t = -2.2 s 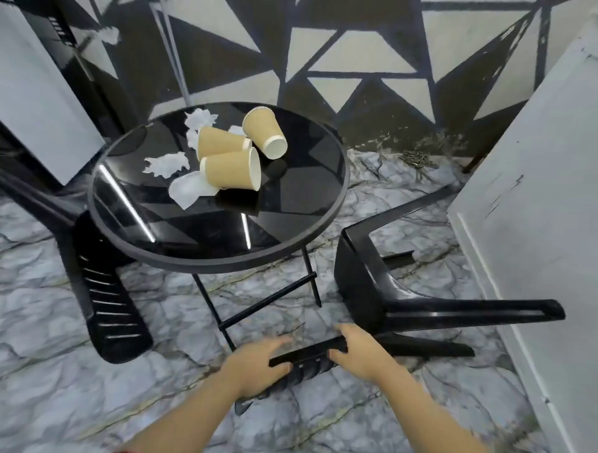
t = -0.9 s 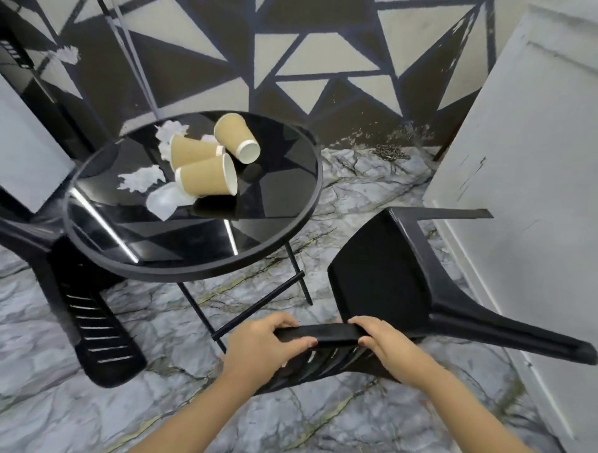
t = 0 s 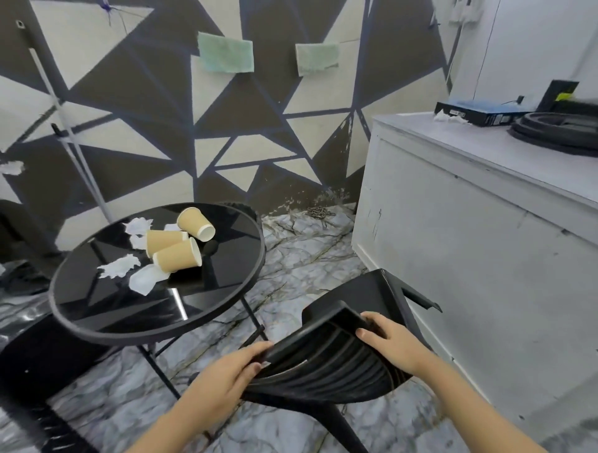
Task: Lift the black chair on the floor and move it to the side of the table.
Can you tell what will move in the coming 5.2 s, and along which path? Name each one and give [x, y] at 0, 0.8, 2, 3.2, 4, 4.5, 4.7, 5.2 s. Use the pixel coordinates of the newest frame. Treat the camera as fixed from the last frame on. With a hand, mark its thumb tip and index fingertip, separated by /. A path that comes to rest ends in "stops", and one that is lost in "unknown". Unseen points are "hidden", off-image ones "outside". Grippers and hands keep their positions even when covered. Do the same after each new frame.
black plastic chair: [341, 355] [373, 384] [396, 360] [327, 286] [341, 283] [337, 265] [338, 260] [339, 266]
left hand: [269, 362]/[281, 340] [275, 382]/[283, 372] [288, 296]/[279, 301] [283, 278]/[257, 291] [302, 285]/[274, 283] [321, 268]/[299, 281] [342, 258]/[326, 263] [338, 273]/[321, 280]
right hand: [356, 328]/[352, 315] [408, 315]/[419, 296] [472, 261]/[465, 248] [344, 209]/[345, 202] [373, 211]/[353, 214] [348, 193]/[333, 195] [336, 195]/[339, 189] [337, 211]/[337, 200]

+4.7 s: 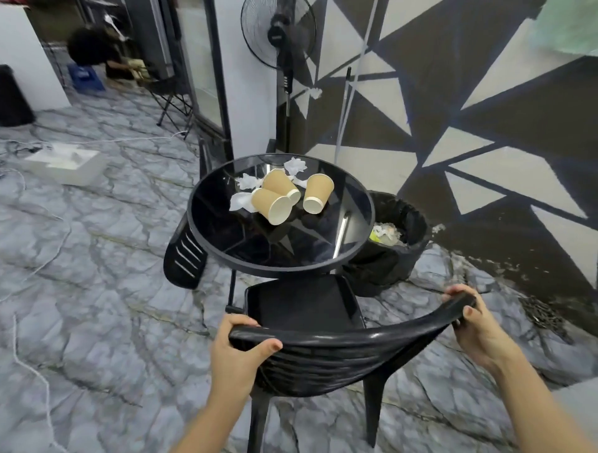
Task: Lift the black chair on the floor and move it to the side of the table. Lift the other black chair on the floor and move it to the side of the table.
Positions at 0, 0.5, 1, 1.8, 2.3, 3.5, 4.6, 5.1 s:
black plastic chair: [318, 355] [312, 358] [319, 364] [317, 365] [319, 365] [237, 283] stops
left hand: [279, 351]/[260, 330] [257, 356]/[242, 337] [280, 375]/[261, 360] [274, 380]/[259, 361] [277, 389]/[263, 361] outside outside [32, 141]/[40, 139]
right hand: [449, 292]/[459, 288] [435, 313]/[438, 298] [468, 345]/[444, 303] [450, 336]/[451, 312] [440, 322]/[449, 308] outside/[26, 277] [22, 169]/[46, 165] [52, 146]/[75, 144]

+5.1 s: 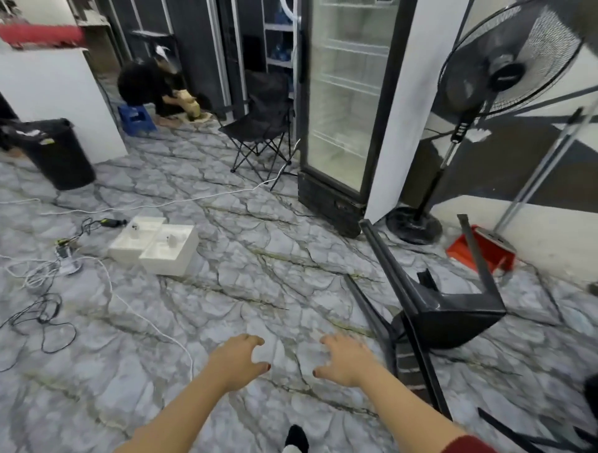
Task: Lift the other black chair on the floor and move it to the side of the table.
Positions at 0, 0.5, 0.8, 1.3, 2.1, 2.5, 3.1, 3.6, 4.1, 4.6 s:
black plastic chair: [425, 322] [425, 322] [425, 322] [425, 322] [415, 320] [415, 324] [416, 309] [406, 287] [389, 246] [372, 228]
left hand: [272, 361]/[264, 336] [311, 266]/[308, 256] [350, 248]/[355, 241] [384, 260]/[395, 263] [431, 347]/[446, 350] [426, 373]/[441, 380] [420, 326]/[440, 326] [416, 268]/[438, 272] [390, 202]/[409, 193] [354, 157]/[373, 143]
right hand: [312, 369]/[321, 335] [330, 280]/[343, 269] [365, 259]/[381, 256] [399, 270]/[422, 282] [441, 385]/[454, 392] [442, 393]/[452, 399] [472, 379]/[510, 428] [447, 272]/[486, 293] [406, 177]/[427, 183] [366, 162]/[380, 169]

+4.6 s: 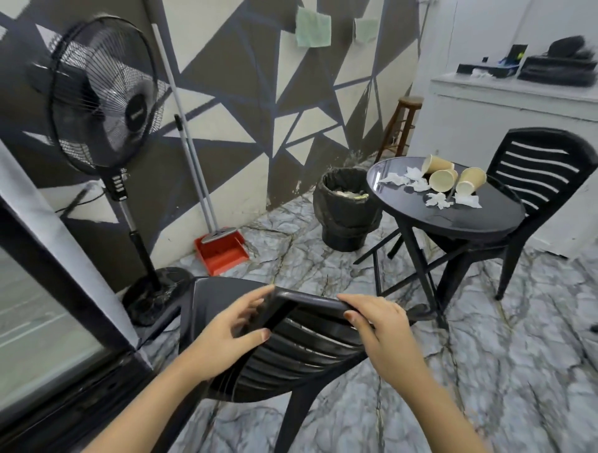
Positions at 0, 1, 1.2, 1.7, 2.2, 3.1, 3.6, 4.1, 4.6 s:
black plastic chair: [266, 346] [208, 366] [195, 365] [158, 335] [230, 306] [373, 222] [365, 202] [358, 203] [352, 193]
left hand: [273, 329]/[277, 284] [128, 362]/[117, 336] [94, 356]/[88, 324] [26, 316]/[28, 295] [171, 236]/[156, 227] [338, 172]/[336, 169] [348, 156]/[347, 160] [339, 154]/[342, 160] [333, 144]/[339, 150]
right hand: [349, 309]/[335, 294] [296, 350]/[294, 322] [283, 337]/[283, 315] [219, 306]/[231, 292] [305, 271]/[320, 267] [440, 203]/[452, 214] [418, 181]/[430, 196] [408, 190]/[428, 205] [386, 214]/[394, 198]

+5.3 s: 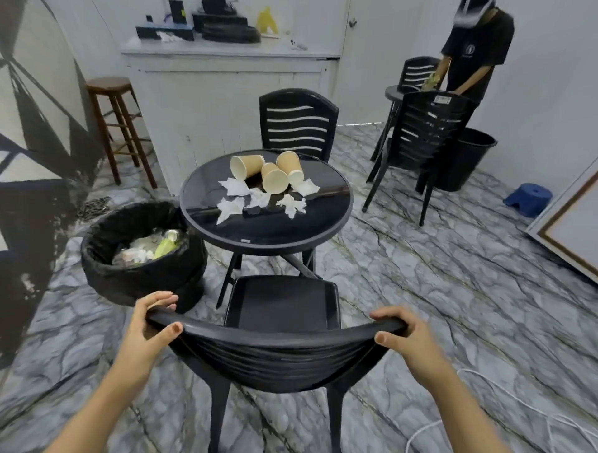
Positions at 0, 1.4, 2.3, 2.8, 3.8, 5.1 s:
black plastic chair: [280, 350] [186, 330] [196, 326] [177, 320] [268, 304] [268, 304]
left hand: [178, 329]/[174, 298] [103, 292]/[109, 279] [124, 307]/[123, 278] [98, 290]/[112, 268] [79, 281]/[93, 254] outside
right hand: [371, 343]/[371, 319] [271, 320]/[292, 307] [305, 335]/[307, 322] [283, 329]/[281, 316] [184, 273]/[196, 240] [35, 284]/[56, 271]

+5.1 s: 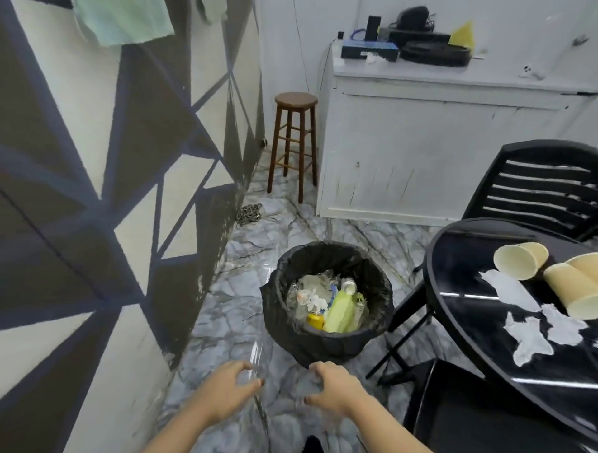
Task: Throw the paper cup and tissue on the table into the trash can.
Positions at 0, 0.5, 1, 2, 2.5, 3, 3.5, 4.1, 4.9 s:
brown paper cup: [520, 260] [520, 260] [520, 260] [522, 266] [515, 267] [405, 219] [317, 259] [305, 301] hidden
brown paper cup: [573, 290] [573, 290] [573, 290] [572, 288] [563, 291] [442, 219] [345, 267] [322, 307] hidden
left hand: [264, 377]/[253, 365] [331, 268]/[324, 264] [425, 225]/[416, 228] [563, 252]/[562, 239] [541, 261]/[550, 242] [421, 213]/[419, 192] [330, 255]/[327, 235] [317, 298]/[312, 277] [378, 261]/[382, 238]
right hand: [304, 397]/[309, 368] [351, 293]/[357, 275] [426, 238]/[439, 229] [576, 268]/[593, 259] [560, 278]/[583, 262] [442, 210]/[456, 194] [340, 256]/[353, 247] [319, 301]/[334, 289] [409, 254]/[428, 241]

